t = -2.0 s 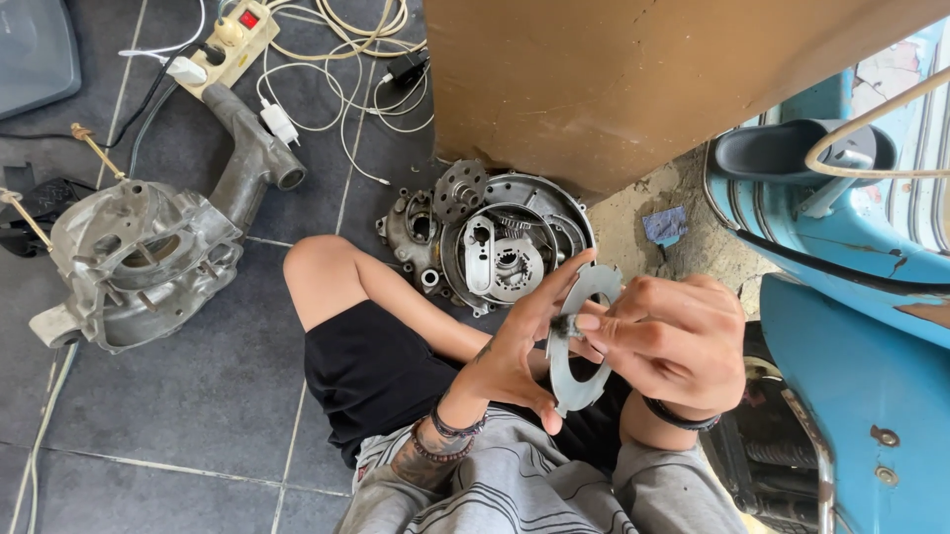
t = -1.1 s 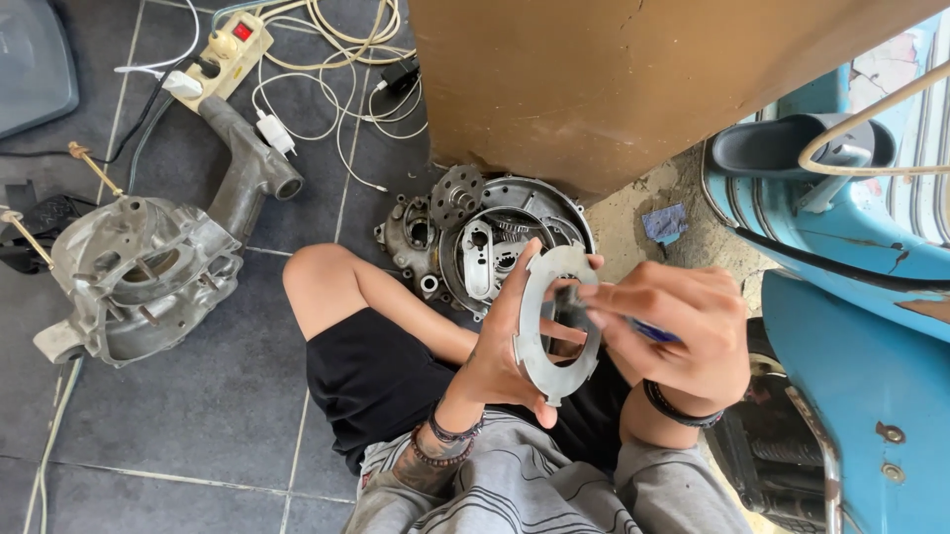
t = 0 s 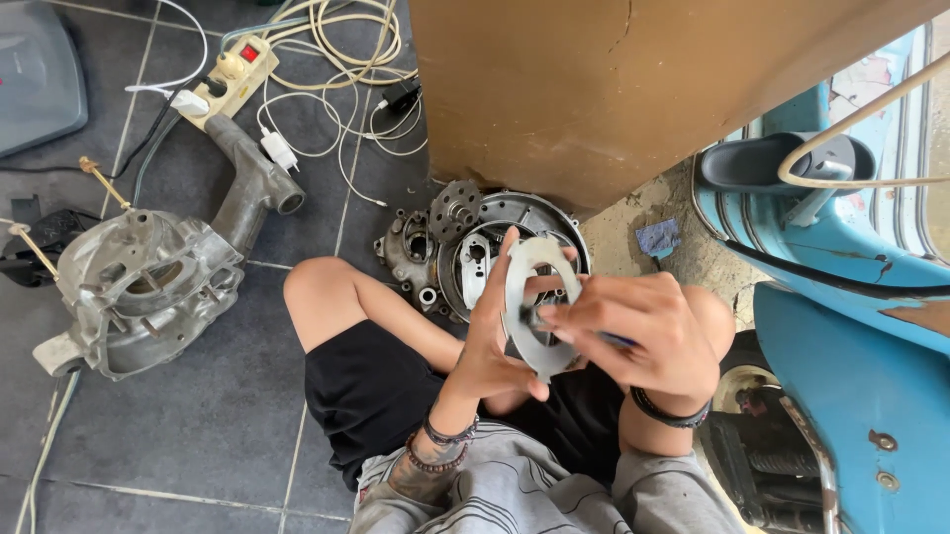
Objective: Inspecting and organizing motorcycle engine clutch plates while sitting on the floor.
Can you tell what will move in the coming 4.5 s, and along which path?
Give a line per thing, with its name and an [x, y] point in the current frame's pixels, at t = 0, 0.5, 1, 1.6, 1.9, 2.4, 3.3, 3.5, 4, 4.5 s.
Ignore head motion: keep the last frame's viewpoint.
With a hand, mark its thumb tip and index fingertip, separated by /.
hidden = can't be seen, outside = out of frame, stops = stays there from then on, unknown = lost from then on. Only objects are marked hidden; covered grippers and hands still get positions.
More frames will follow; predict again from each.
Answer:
silver ring-shaped clutch plate: [542, 307] [446, 323] [473, 323] [477, 307] [474, 298] [478, 262] [487, 249] [466, 244] [475, 270] [480, 267]
small blue-handled brush: [586, 331] [583, 259] [531, 283] [505, 301] [510, 294] [531, 274] [572, 280] [541, 320] [554, 310] [549, 329]
left hand: [547, 404]/[518, 227] [437, 347]/[474, 282] [448, 322]/[482, 305] [452, 311]/[490, 291] [439, 290]/[489, 270] [457, 298]/[471, 216] [505, 359]/[457, 188] [496, 353]/[431, 189] [501, 374]/[444, 207] [502, 371]/[449, 209]
right hand: [564, 330]/[552, 321] [581, 262]/[564, 247] [538, 304]/[528, 285] [509, 310]/[512, 296] [513, 293]/[509, 290] [536, 293]/[529, 268] [580, 311]/[577, 268] [563, 341]/[548, 306] [565, 331]/[548, 302] [562, 335]/[544, 319]

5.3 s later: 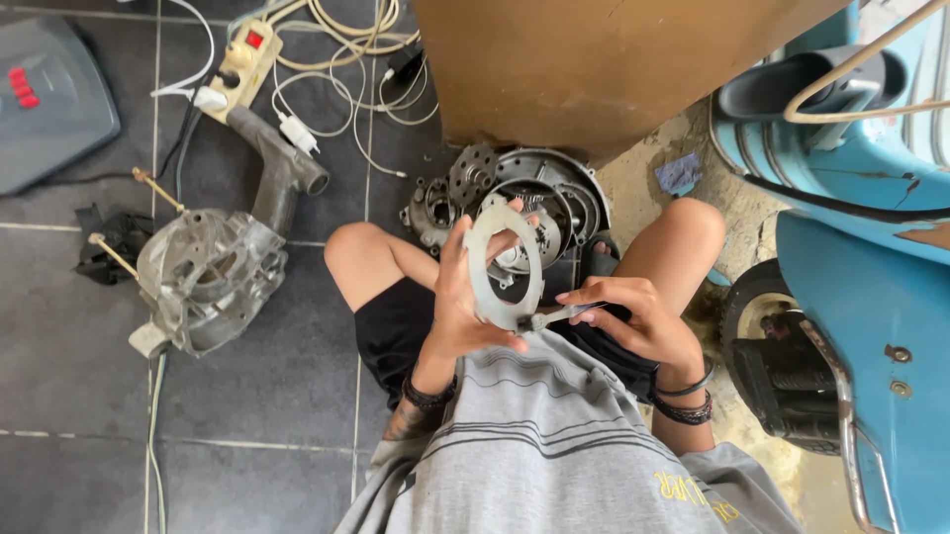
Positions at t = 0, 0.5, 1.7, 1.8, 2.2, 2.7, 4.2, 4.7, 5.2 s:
silver ring-shaped clutch plate: [503, 267] [498, 267] [491, 271] [493, 274] [495, 283] [500, 287] [518, 299] [514, 293] [507, 298]
small blue-handled brush: [567, 311] [566, 312] [576, 305] [582, 292] [574, 301] [576, 296] [584, 278] [581, 274] [588, 270]
left hand: [538, 361]/[469, 211] [542, 361]/[466, 210] [553, 371]/[457, 223] [544, 378]/[455, 222] [545, 387]/[459, 227] [548, 397]/[464, 234] [555, 395]/[483, 265] [556, 394]/[483, 254] [547, 402]/[469, 249]
right hand: [582, 313]/[560, 300] [579, 315]/[560, 298] [590, 313]/[574, 296] [589, 308]/[575, 290] [587, 308]/[572, 292] [586, 305]/[570, 289] [591, 289]/[576, 270] [589, 286]/[576, 266] [597, 282]/[582, 266]

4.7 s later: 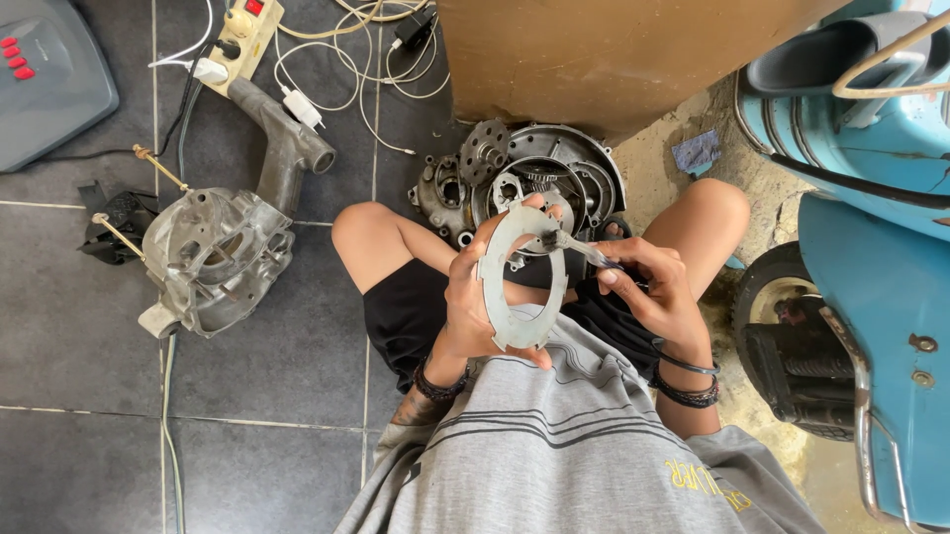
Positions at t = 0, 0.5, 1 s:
left hand: [564, 381]/[492, 237] [554, 388]/[478, 232] [532, 394]/[473, 246]

